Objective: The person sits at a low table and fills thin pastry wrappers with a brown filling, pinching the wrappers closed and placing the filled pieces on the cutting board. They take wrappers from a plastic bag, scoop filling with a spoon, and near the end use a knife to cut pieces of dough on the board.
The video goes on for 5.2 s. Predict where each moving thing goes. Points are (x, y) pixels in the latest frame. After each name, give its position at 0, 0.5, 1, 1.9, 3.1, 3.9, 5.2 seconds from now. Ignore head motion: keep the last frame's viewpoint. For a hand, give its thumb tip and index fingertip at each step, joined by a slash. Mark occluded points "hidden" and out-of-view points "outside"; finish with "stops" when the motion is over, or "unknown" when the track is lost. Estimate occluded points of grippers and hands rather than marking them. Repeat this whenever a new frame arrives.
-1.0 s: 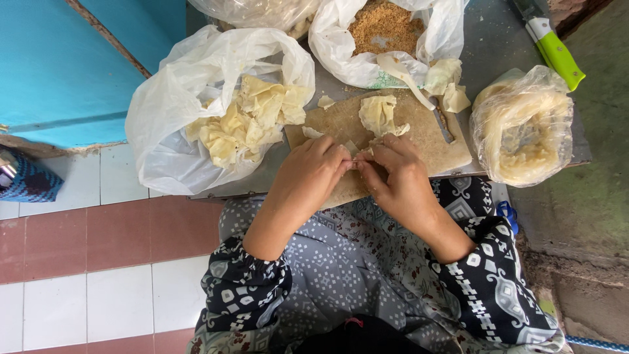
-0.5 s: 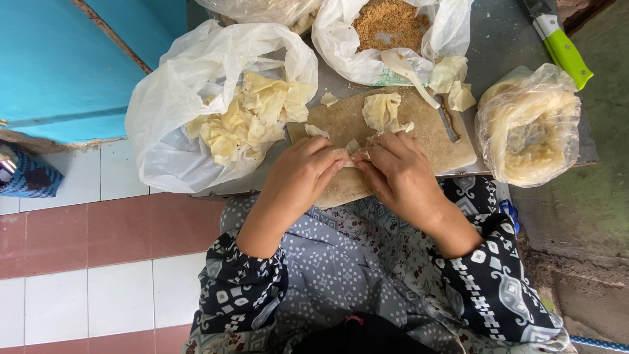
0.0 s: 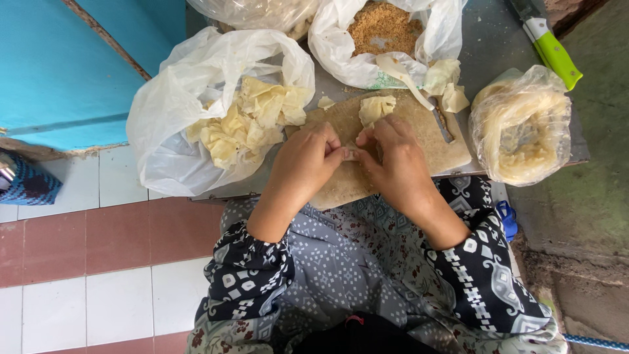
small rolled pastry: (350, 153) (351, 148) (348, 140) hidden hidden hidden hidden
long strip of pastry wrapper: hidden hidden hidden hidden (272, 113) (362, 134) (350, 139)
left hand: (344, 150)/(334, 151) (343, 157)/(348, 125) (319, 122)/(313, 105) (192, 137)/(179, 121) (252, 119)/(236, 95) (337, 130)/(344, 124) (328, 125)/(328, 119)
right hand: (359, 153)/(365, 144) (358, 159)/(358, 148) (363, 150)/(356, 120) outside (296, 99)/(289, 92) (384, 111)/(373, 96) (364, 119)/(365, 108)

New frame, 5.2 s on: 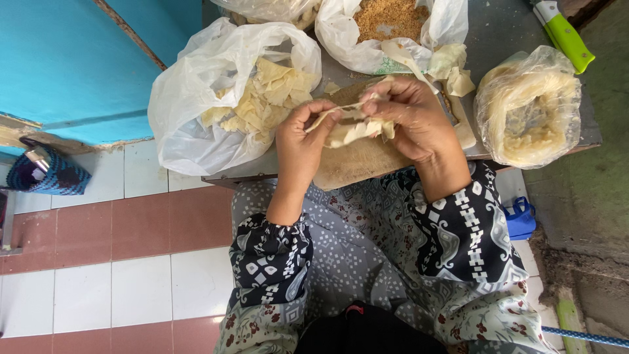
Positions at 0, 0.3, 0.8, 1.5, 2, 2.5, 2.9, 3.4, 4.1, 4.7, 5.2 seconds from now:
long strip of pastry wrapper: (356, 126) (346, 111) (362, 126) (360, 120) (350, 135) (353, 141) (349, 145) (356, 156) (345, 154) (329, 155) (338, 144)
green-handled knife: (547, 13) (547, 13) (547, 13) (548, 12) outside (366, 171) (366, 170) (396, 185) (384, 193) (381, 194) (397, 190)
left hand: (335, 113)/(335, 107) (309, 100)/(311, 90) (318, 116)/(318, 109) (344, 126)/(343, 102) (317, 129)/(308, 97) (334, 180)/(325, 151) (308, 162)/(307, 146) (324, 171)/(317, 154) (323, 155)/(318, 153) (308, 157)/(309, 152) (311, 140)/(302, 129)
right hand: (370, 106)/(370, 95) (384, 97)/(384, 77) (389, 100)/(389, 91) (534, 31)/outside (596, 96)/(602, 105) (388, 215)/(377, 169) (394, 218)/(379, 170) (404, 230)/(409, 180) (388, 228)/(397, 200) (385, 224)/(395, 188) (397, 216)/(410, 197)

